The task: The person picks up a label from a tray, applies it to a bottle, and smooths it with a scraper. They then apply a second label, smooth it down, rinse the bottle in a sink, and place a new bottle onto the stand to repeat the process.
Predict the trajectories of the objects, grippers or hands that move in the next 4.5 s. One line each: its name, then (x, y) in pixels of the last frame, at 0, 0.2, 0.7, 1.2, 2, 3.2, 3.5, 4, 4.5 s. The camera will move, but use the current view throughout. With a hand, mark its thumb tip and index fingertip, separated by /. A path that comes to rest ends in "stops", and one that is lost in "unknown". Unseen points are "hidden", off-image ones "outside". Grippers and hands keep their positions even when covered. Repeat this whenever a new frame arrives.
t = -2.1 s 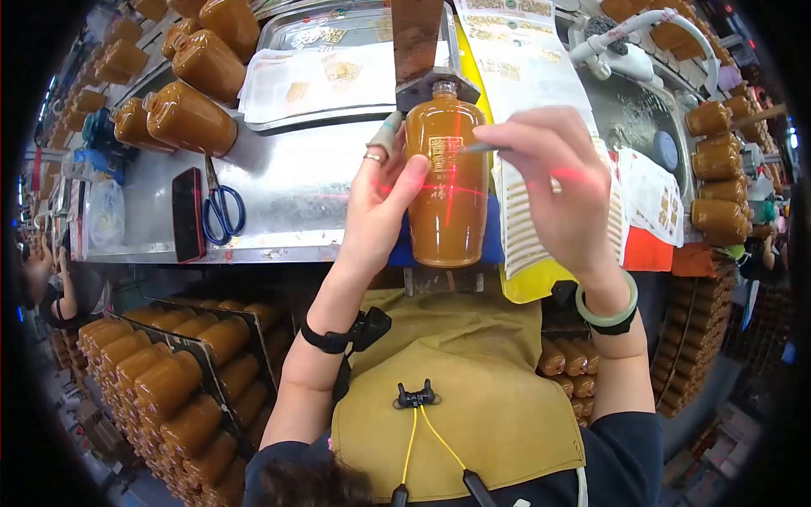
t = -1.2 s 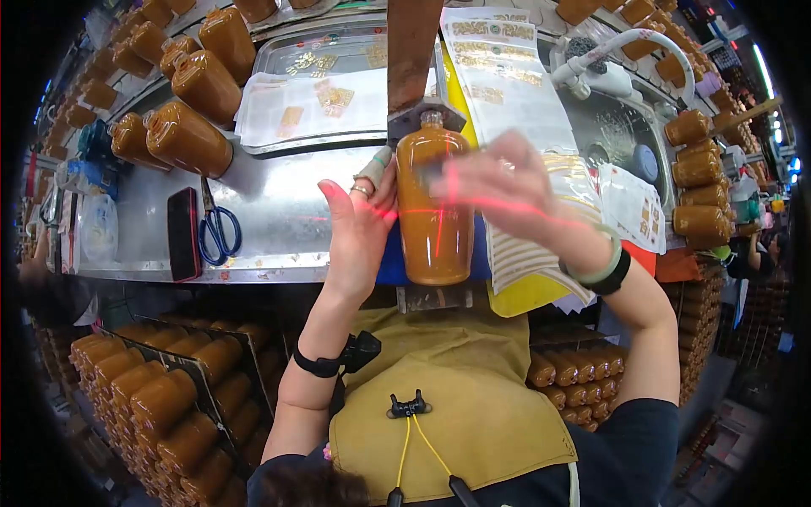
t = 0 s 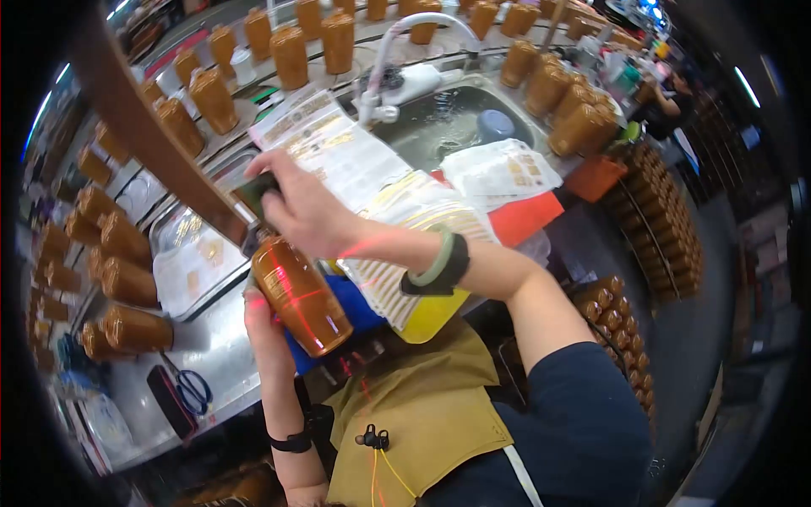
brown ceramic bottle: (299, 294) (308, 310) (427, 267) (519, 72) stops
brown ceramic bottle: (136, 330) (136, 330) (136, 330) (136, 330) (136, 330) (136, 331) (136, 337) (166, 366) (261, 354)
dark green scraper card: (257, 193) (299, 205) (494, 238) hidden hidden hidden hidden hidden hidden
left hand: (249, 285)/(267, 274) (304, 292)/(287, 272) (456, 307)/(408, 212) (235, 295)/(203, 268) (224, 285)/(198, 264) (135, 316)/(110, 332) (130, 324)/(115, 342) (148, 371)/(133, 363) (242, 349)/(237, 318)
right hand: (260, 198)/(255, 169) (269, 237)/(281, 206) (463, 243)/(461, 233) (531, 57)/(532, 55) (533, 50)/(540, 50) unknown

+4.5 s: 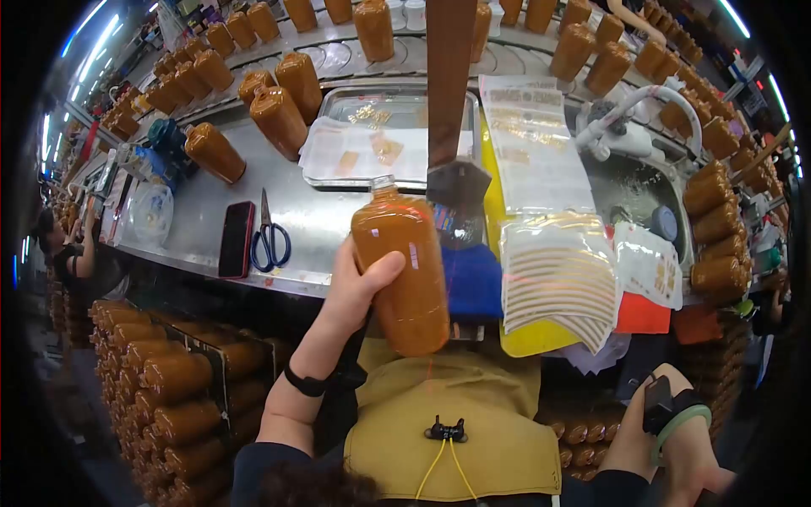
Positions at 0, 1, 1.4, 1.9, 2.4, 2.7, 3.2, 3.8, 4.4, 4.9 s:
brown ceramic bottle: (400, 270) (458, 242) stops
dark green scraper card: hidden hidden hidden hidden (497, 314) (504, 312) (503, 312) (509, 309) (520, 315) (520, 314)
thin gold strip decal: hidden hidden hidden (478, 306) (456, 304) stops
left hand: (397, 256)/(400, 224) (458, 236)/(439, 206) (465, 306)/(431, 235) (447, 298)/(440, 244) (447, 302)/(424, 250) (445, 300)/(423, 251) (447, 300)/(424, 250) (445, 304)/(446, 300) (442, 299)/(439, 300) (440, 300)/(436, 298)

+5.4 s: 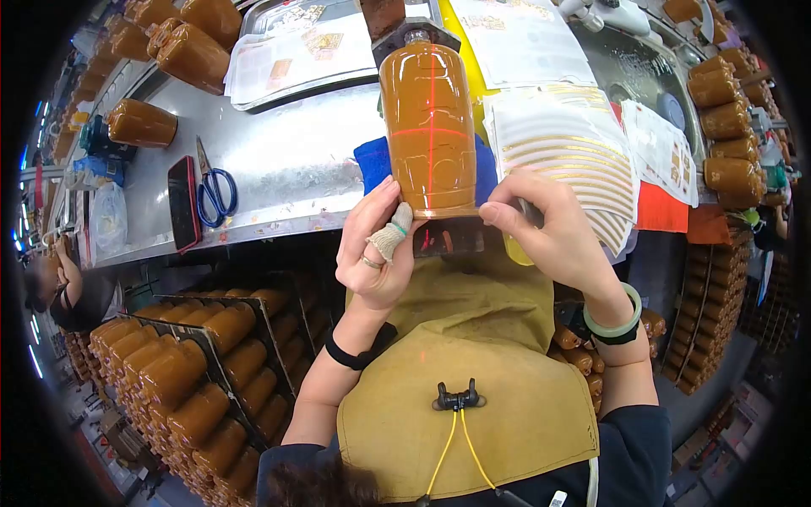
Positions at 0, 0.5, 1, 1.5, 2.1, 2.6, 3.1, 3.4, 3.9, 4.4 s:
dark green scraper card: (530, 213) (530, 210) (528, 208) (524, 210) (522, 209) (520, 210) (520, 208) (518, 208) (505, 200) (510, 198)
left hand: (413, 208)/(406, 209) (417, 206)/(418, 195) (426, 203)/(417, 190) (429, 208)/(426, 206) (422, 208)/(401, 188) (419, 204)/(415, 197) (419, 207)/(406, 195) (418, 204)/(421, 198) stops
right hand: (487, 213)/(494, 212) (488, 211)/(496, 210) (486, 208)/(495, 206) (483, 211)/(492, 209) (481, 210)/(490, 207) (479, 210)/(487, 208) (479, 207)/(489, 207) (476, 206)/(487, 202) (462, 203)/(480, 204) (470, 199)/(475, 200)

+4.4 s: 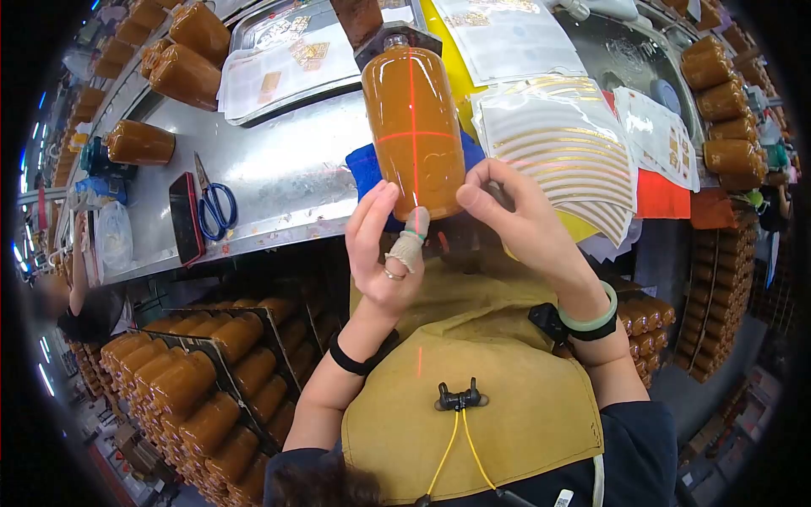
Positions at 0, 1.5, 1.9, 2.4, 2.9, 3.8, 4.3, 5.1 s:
dark green scraper card: (499, 195) hidden hidden hidden hidden (519, 166) (509, 165) (504, 164)
gold label with green emblem: hidden outside outside (525, 12) (504, 46) (427, 179) stops
left hand: (412, 211)/(410, 199) (441, 205)/(381, 133) (433, 205)/(384, 128) (436, 201)/(383, 126) (422, 213)/(369, 149) (385, 190)/(376, 155) (381, 181)/(374, 169) (381, 178)/(374, 166)
right hand: (458, 198)/(465, 200) (593, 36)/(591, 50) (563, 15)/(549, 6) (549, 29)/(564, 33) (564, 38)/(571, 59) (476, 174)/(481, 173) (469, 167)/(470, 170) (465, 166)/(466, 169)

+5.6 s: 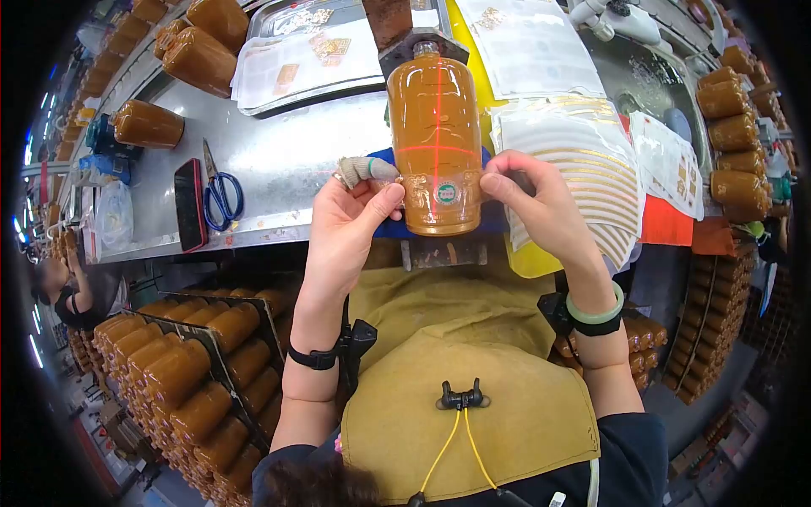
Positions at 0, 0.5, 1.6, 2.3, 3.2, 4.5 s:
dark green scraper card: (521, 183) (521, 182) (520, 183) (508, 181) hidden (479, 184)
left hand: (398, 189)/(392, 171) (398, 187)/(394, 172) (397, 189)/(393, 174) (397, 191)/(386, 165) (441, 228)/(386, 174) (441, 210)/(385, 145)
right hand: (484, 181)/(481, 185) (485, 181)/(479, 183) (483, 181)/(485, 185) (501, 183)/(496, 162) (443, 231)/(478, 126) (494, 168)/(492, 134)

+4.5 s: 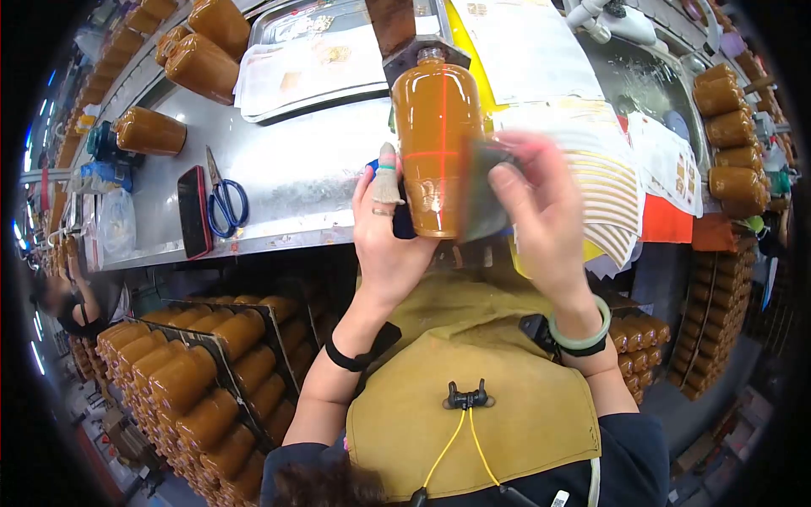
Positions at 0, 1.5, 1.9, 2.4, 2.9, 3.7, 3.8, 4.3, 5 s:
dark green scraper card: (485, 188) (519, 171) (532, 153) (478, 134) (427, 217) (488, 127) (453, 222) (459, 199) (444, 252)
gold label with green emblem: hidden (447, 198) (446, 197) (422, 199) hidden hidden hidden hidden hidden
left hand: (446, 214)/(391, 151) (455, 242)/(457, 209) (432, 227)/(395, 181) (455, 220)/(378, 152) (446, 224)/(386, 152) (442, 223)/(405, 175) (445, 221)/(404, 168) (444, 223)/(400, 158) (449, 224)/(393, 162)
right hand: (499, 172)/(497, 139) (529, 156)/(525, 135) (542, 148)/(539, 119) (499, 156)/(489, 132) (466, 206)/(448, 197) (516, 142)/(506, 128) (484, 226)/(470, 232) (493, 214)/(473, 195) (483, 265)/(461, 261)

